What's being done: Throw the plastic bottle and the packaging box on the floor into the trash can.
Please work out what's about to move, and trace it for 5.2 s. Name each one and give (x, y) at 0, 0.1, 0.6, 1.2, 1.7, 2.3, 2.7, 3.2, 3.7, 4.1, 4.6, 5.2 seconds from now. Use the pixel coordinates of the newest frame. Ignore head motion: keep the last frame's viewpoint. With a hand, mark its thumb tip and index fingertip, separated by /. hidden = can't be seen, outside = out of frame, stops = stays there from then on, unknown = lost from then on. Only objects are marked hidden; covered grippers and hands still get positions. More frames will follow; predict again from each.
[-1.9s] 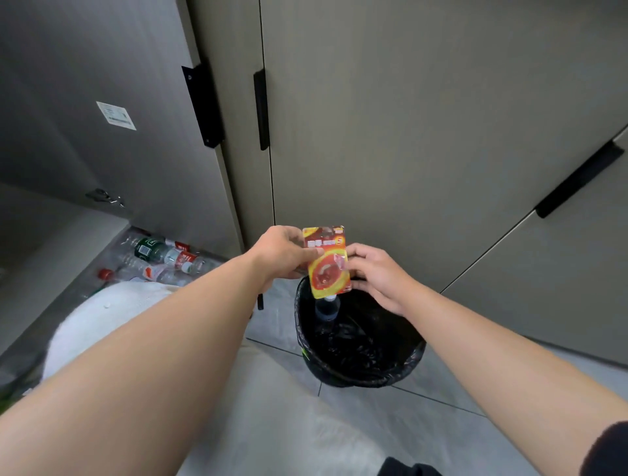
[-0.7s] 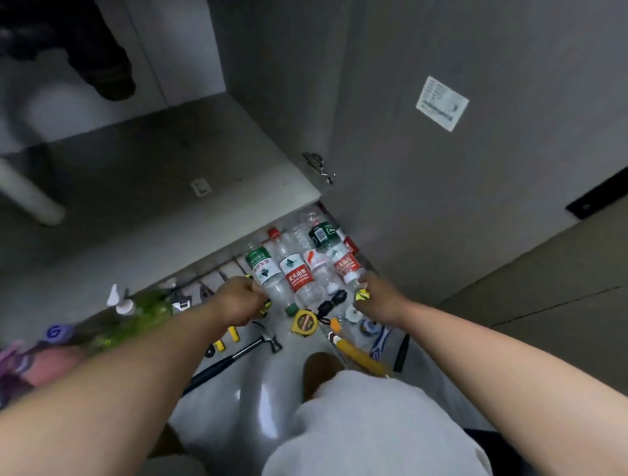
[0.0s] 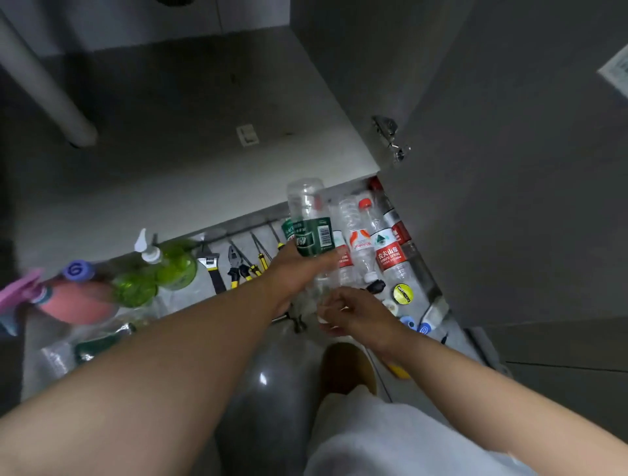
green-label bottle with white cap: (314, 238) (293, 237) (235, 237) (443, 222) outside outside outside outside outside outside outside outside
green-capped plastic bottle: (289, 228) (289, 228) (289, 228) (485, 301) outside outside outside outside stops
left hand: (349, 252)/(336, 243) (323, 249)/(306, 241) (259, 241)/(234, 238) (507, 292)/(478, 263) outside outside outside outside outside outside (446, 257)/(430, 259) (346, 262)/(327, 247)
right hand: (321, 313)/(323, 310) (306, 310)/(307, 298) (297, 271)/(311, 245) (484, 308)/(467, 288) outside outside outside outside outside outside (625, 470)/(612, 450) (364, 272)/(372, 250)

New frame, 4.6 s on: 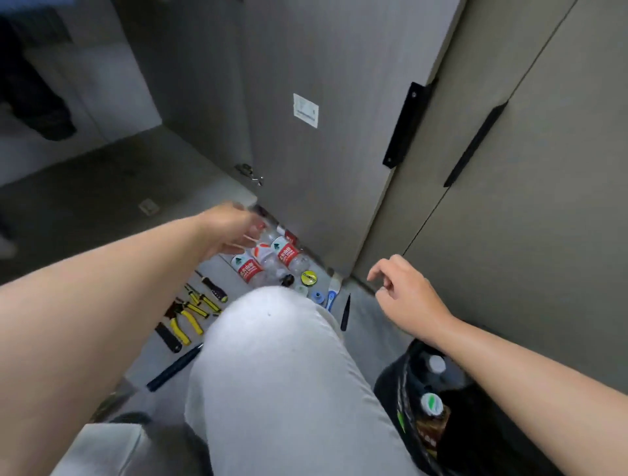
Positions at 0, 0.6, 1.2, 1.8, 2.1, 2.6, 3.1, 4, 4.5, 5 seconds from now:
red-capped water bottle: (246, 266) (239, 258) (235, 271) (276, 218) (420, 242) (449, 312) (464, 334) (454, 403) (442, 393) (443, 402)
white-capped bottle with orange and white label: (265, 255) (265, 255) (255, 254) (315, 259) (453, 295) (484, 441) (433, 438) stops
left hand: (259, 221)/(257, 227) (247, 265)/(234, 263) (249, 269)/(242, 273) (290, 239)/(279, 214) (447, 264)/(414, 251) (476, 361)/(448, 308) (481, 381)/(474, 329) (438, 328)/(437, 325) (423, 309)/(417, 306) (256, 266)/(257, 268)
right hand: (382, 289)/(372, 282) (265, 269)/(268, 253) (247, 271)/(264, 261) (330, 225)/(339, 229) (467, 235)/(479, 243) (507, 423)/(503, 409) (486, 398)/(472, 398) (471, 403)/(458, 391) (451, 386)/(450, 372) (332, 285)/(328, 267)

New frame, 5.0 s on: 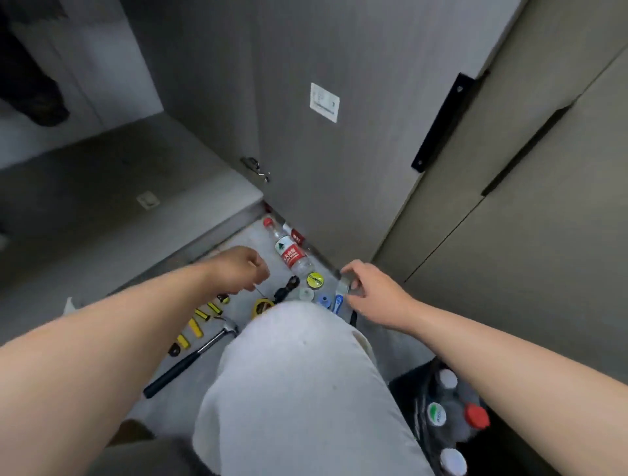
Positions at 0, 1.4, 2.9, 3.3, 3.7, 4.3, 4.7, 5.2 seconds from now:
red-capped water bottle: (289, 249) (237, 279) (512, 338) (516, 383) (518, 402) (549, 451) outside outside
red-capped water bottle: (293, 234) (279, 227) (556, 350) (548, 442) (503, 432) (509, 429) stops
left hand: (263, 273)/(264, 275) (238, 267)/(238, 273) (593, 317)/(553, 315) (578, 382)/(539, 348) (550, 404)/(511, 348) (565, 441)/(543, 377) (524, 384)/(505, 365) (476, 360)/(473, 357)
right hand: (346, 296)/(341, 275) (272, 250)/(283, 221) (565, 325)/(551, 291) (548, 424)/(559, 411) (539, 440)/(536, 417) (589, 363)/(585, 366) (616, 417)/(614, 417) (523, 473)/(507, 453)

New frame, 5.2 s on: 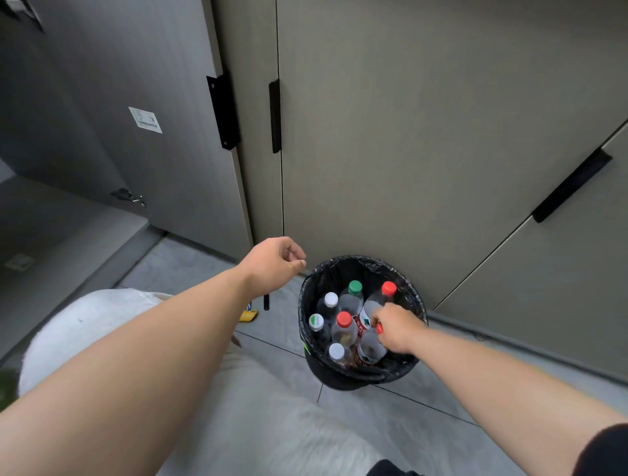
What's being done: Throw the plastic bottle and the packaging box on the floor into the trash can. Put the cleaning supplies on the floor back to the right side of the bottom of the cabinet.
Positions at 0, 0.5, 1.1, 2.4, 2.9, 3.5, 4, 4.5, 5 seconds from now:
red-capped water bottle: (373, 343) (362, 335) hidden hidden hidden hidden hidden hidden hidden
green soap pump bottle: hidden hidden outside (43, 339) (141, 242) (147, 241) stops
green liquid bottle with purple cap: hidden hidden outside outside (37, 302) (87, 287) (130, 257) stops
left hand: (302, 259)/(302, 260) (193, 211)/(195, 215) outside outside (47, 293)/(43, 292) (88, 272)/(80, 269) outside outside outside
right hand: (382, 331)/(374, 326) (292, 253)/(289, 254) (175, 288)/(172, 292) (50, 306)/(47, 309) (143, 227)/(141, 232) (106, 308)/(103, 285) (128, 269)/(143, 251) (86, 329)/(88, 326) outside

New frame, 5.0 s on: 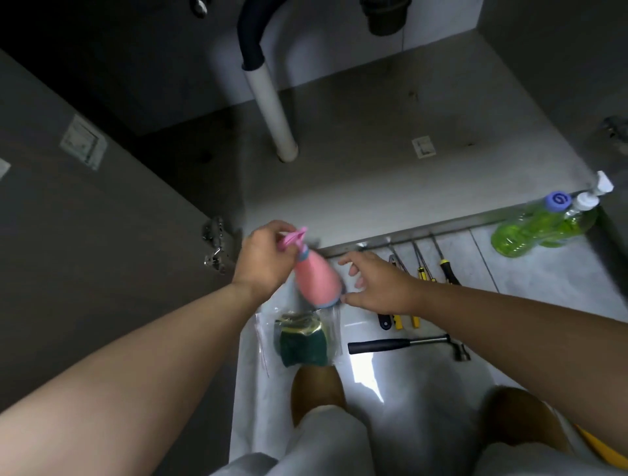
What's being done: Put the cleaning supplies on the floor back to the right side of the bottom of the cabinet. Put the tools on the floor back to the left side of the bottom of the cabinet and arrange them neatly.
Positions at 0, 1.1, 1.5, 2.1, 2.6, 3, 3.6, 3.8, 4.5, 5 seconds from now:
pink spray bottle: (314, 274) (587, 253) stops
clear bag of sponges: (302, 340) (302, 340) (302, 340) (312, 332) (404, 289) (485, 276) (531, 283) (528, 274) (545, 274) (539, 283)
left hand: (301, 241)/(299, 231) (412, 287)/(423, 284) (348, 308)/(346, 277) (309, 354)/(303, 319) (413, 299)/(415, 281) (443, 290)/(445, 287) (421, 294)/(427, 295) (423, 295)/(428, 298) (385, 302)/(387, 298) (382, 354)/(384, 347)
right hand: (341, 300)/(338, 265) (605, 244)/(622, 238) (496, 314)/(498, 322) (414, 327)/(411, 325) (407, 312)/(412, 288) (493, 296)/(492, 288) (571, 291)/(604, 297) (522, 295)/(543, 282) (533, 319)/(536, 291) (495, 343)/(485, 333)

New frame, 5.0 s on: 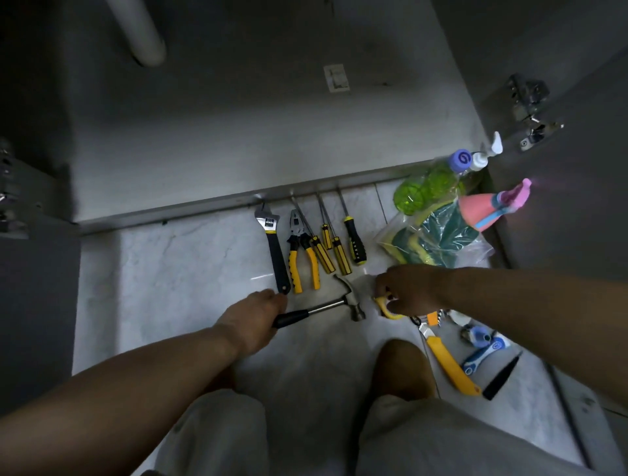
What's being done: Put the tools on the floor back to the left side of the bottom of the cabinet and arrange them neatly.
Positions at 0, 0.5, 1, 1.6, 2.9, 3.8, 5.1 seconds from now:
claw hammer with black handle: (306, 313) (274, 306) (146, 294) (128, 283) (128, 280) (123, 290) (123, 290)
adjustable wrench: (274, 249) (274, 249) (274, 249) (266, 232) (170, 288) (168, 278) (161, 280)
yellow-handled pliers: (301, 250) (301, 250) (301, 250) (301, 250) (301, 250) (297, 247) (225, 262)
left hand: (278, 323)/(281, 315) (259, 319)/(260, 310) (150, 316)/(150, 331) (140, 309)/(128, 304) (153, 299)/(150, 294) (190, 303)/(170, 291) (242, 288)/(209, 268)
right hand: (390, 304)/(381, 293) (357, 301)/(351, 302) (265, 278)/(258, 266) (271, 254)/(277, 239) (224, 313)/(215, 308) (298, 273)/(310, 248) (250, 300)/(236, 275)

